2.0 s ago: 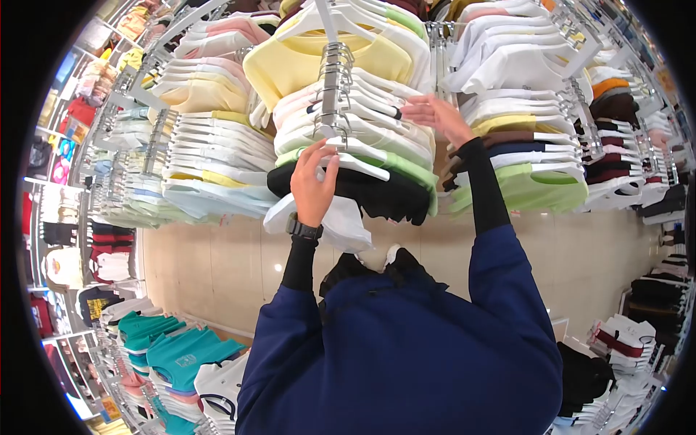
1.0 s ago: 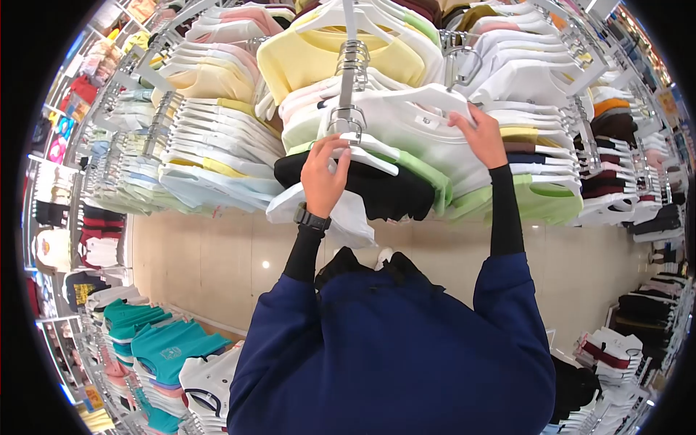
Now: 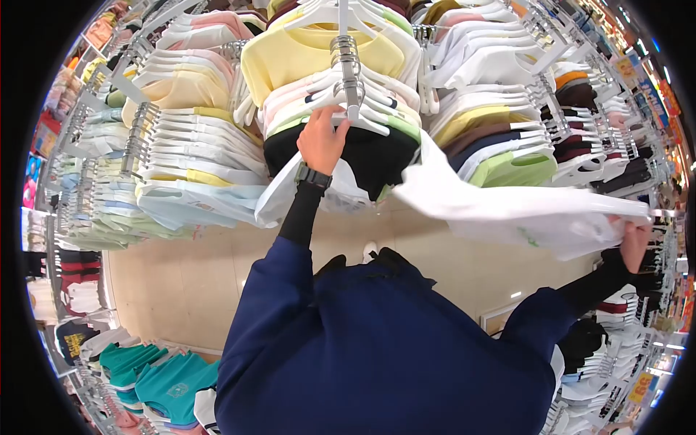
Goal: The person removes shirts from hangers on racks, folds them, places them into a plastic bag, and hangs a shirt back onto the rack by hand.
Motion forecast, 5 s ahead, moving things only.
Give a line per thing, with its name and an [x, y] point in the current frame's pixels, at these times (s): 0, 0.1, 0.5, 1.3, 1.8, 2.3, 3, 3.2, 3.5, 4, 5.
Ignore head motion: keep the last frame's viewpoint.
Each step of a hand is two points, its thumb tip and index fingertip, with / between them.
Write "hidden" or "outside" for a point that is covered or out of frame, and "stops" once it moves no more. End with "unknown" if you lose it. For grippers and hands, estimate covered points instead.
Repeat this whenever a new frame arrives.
white T-shirt with green lettering: [522, 215] [495, 211] [365, 214] [340, 230] [338, 195] [337, 178] [362, 196] [362, 196] [365, 185] [354, 189] [332, 191]
white plastic hanger: [625, 209] [582, 190] [380, 166] [360, 170] [355, 138] [350, 136] [352, 142] [353, 144] [350, 140] [356, 133] [356, 133]
translucent plastic bag: [326, 190] [320, 188] [304, 192] [278, 246] [288, 234] [283, 225] [241, 210] [239, 212] [251, 215] [275, 239] [273, 231]
left hand: [347, 119]/[339, 111] [345, 114]/[339, 106] [313, 143]/[314, 131] [264, 212]/[276, 206] [281, 193]/[283, 193] [269, 195]/[264, 190] [340, 144]/[341, 132] [338, 146]/[339, 133] [336, 144]/[335, 133] [348, 241]/[345, 225] [300, 195]/[323, 199]
right hand: [628, 219]/[626, 206] [592, 207]/[591, 195] [402, 180]/[405, 183] [372, 184]/[377, 183] [365, 150]/[372, 148] [399, 177]/[406, 171] [411, 200]/[417, 192] [405, 206]/[410, 197] [370, 227]/[376, 219] [362, 191]/[357, 185] [349, 246]/[348, 238]

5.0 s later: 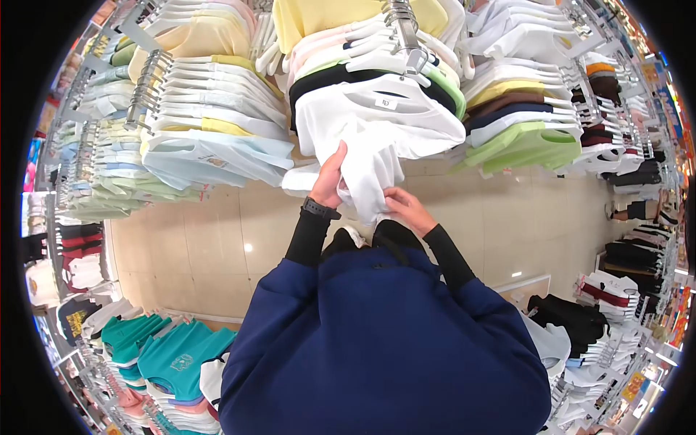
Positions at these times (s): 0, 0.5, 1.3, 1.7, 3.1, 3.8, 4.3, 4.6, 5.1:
white T-shirt with green lettering: [372, 141] [367, 147] [376, 140] [378, 142] [405, 147] [390, 146] [406, 176] [435, 178] [453, 198]
white plastic hanger: [397, 84] [397, 84] [397, 84] [397, 84] [402, 107] [419, 112] [399, 93] [383, 86] [383, 86]
translucent plastic bag: [304, 182] [346, 220] [352, 229] [352, 227] [358, 159] [368, 158] [379, 173] [402, 188] [338, 209]
left hand: [339, 142]/[364, 149] [339, 151]/[358, 157] [357, 175]/[367, 171] [357, 173]/[371, 174] [426, 112]/[415, 122] [440, 114]/[435, 125] [434, 96]/[431, 107] [416, 107]/[403, 109] [408, 227]/[404, 190]
right hand: [384, 203]/[381, 194] [380, 210]/[368, 193] [374, 207]/[373, 163] [389, 215]/[382, 167] [441, 153]/[447, 147] [457, 195]/[461, 189] [405, 147]/[410, 145] [441, 171]/[447, 169] [489, 153]/[483, 131]

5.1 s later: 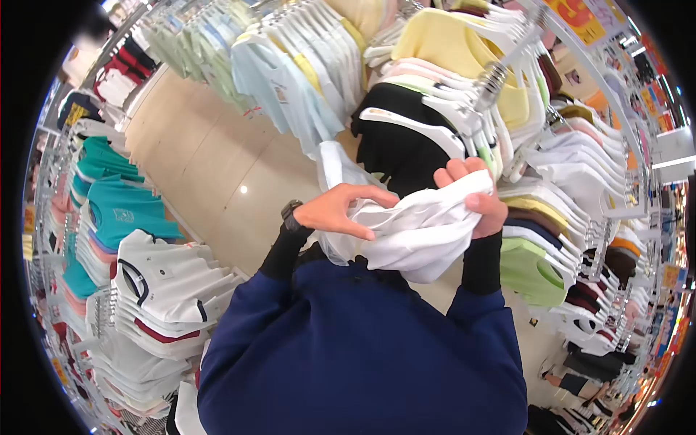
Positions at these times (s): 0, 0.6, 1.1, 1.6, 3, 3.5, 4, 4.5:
white T-shirt with green lettering: [424, 228] [209, 153] [147, 142] [129, 122] [104, 76] [104, 70] [105, 58] [108, 49]
translucent plastic bag: [337, 179] [147, 144] [113, 146] [102, 123] [91, 88] [91, 87] [90, 77] [101, 52]
left hand: [376, 232]/[394, 205] [169, 175]/[171, 171] [125, 145]/[128, 150] [105, 126]/[107, 131] [97, 81]/[100, 80] [102, 73]/[102, 73] [102, 65]/[102, 62] [106, 49]/[107, 47]
right hand: [472, 200]/[480, 190] [274, 111]/[271, 105] [195, 113]/[197, 107] [162, 98]/[159, 95] [110, 64]/[111, 68] [104, 72]/[105, 74] [103, 63]/[105, 62] [111, 47]/[111, 43]

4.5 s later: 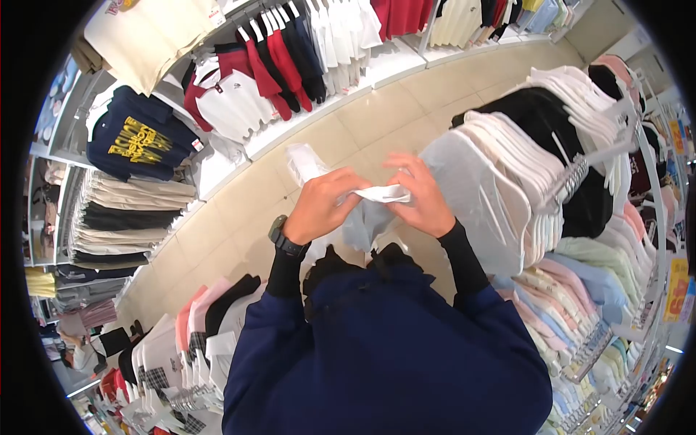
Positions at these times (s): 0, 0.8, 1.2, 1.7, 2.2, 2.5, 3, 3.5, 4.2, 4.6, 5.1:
white T-shirt with green lettering: [372, 209] [337, 55] [353, 36] [412, 19] [455, 2] outside [496, 4] [557, 30] [572, 52] [584, 74] [613, 111]
translucent plastic bag: [308, 169] [283, 83] [300, 22] [357, 13] [415, 10] outside outside [515, 14] [572, 36] [589, 59] [605, 88]
left hand: [356, 196]/[364, 188] [317, 59]/[321, 57] [332, 28]/[331, 25] [396, 23]/[399, 22] [437, 15]/[438, 20] outside/[455, 1] outside/[504, 2] [533, 22]/[534, 27] [569, 43]/[583, 48] [580, 67]/[590, 74] [617, 108]/[615, 112]
right hand: [386, 203]/[390, 185] [355, 40]/[366, 35] [390, 15]/[397, 23] [429, 4]/[422, 6] outside outside [499, 7]/[500, 15] [560, 31]/[556, 32] [579, 67]/[574, 65] [587, 80]/[585, 79] [608, 119]/[609, 122]

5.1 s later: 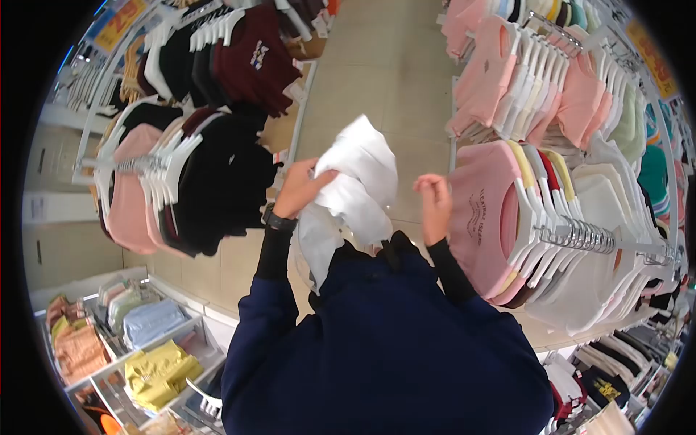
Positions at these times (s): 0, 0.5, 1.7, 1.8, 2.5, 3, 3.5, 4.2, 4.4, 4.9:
white T-shirt with green lettering: [359, 179] [362, 100] [416, 40] [419, 30] [389, 1] outside outside outside outside outside
translucent plastic bag: [318, 239] [338, 151] [362, 6] outside outside outside outside outside outside outside
left hand: [336, 175]/[333, 167] [348, 91]/[359, 101] outside outside outside outside outside outside outside outside
right hand: [422, 185]/[417, 176] [396, 104]/[366, 113] [421, 33]/[415, 31] [417, 20]/[414, 18] outside outside outside outside outside outside

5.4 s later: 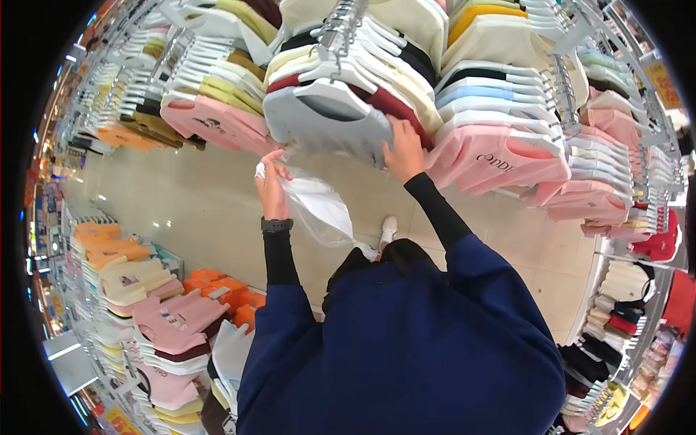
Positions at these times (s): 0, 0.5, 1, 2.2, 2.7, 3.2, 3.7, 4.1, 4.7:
white T-shirt with green lettering: [318, 204] [334, 178] [352, 162] [312, 151] [314, 167] [312, 144] [311, 165] [314, 164] [321, 151]
translucent plastic bag: [315, 207] [331, 180] [350, 164] [309, 151] [313, 167] [309, 144] [309, 165] [311, 164] [318, 150]
gray T-shirt on a hanger: [329, 128] [349, 154] [348, 139] [365, 141] [371, 147] [368, 133] [370, 151] [375, 157] [375, 142]
left hand: [265, 155]/[280, 150] [320, 97]/[318, 87] [335, 84]/[326, 84] [309, 79]/[316, 73] [311, 86]/[316, 82] [316, 63]/[316, 57] [313, 77]/[315, 77] [318, 73]/[319, 66] [316, 76]/[321, 73]
right hand: [384, 144]/[388, 118] [403, 152]/[394, 129] [404, 101]/[395, 92] [348, 90]/[341, 80] [360, 89]/[352, 79] [362, 101]/[364, 88] [366, 99]/[371, 94] [369, 83]/[375, 65] [367, 82]/[366, 65]

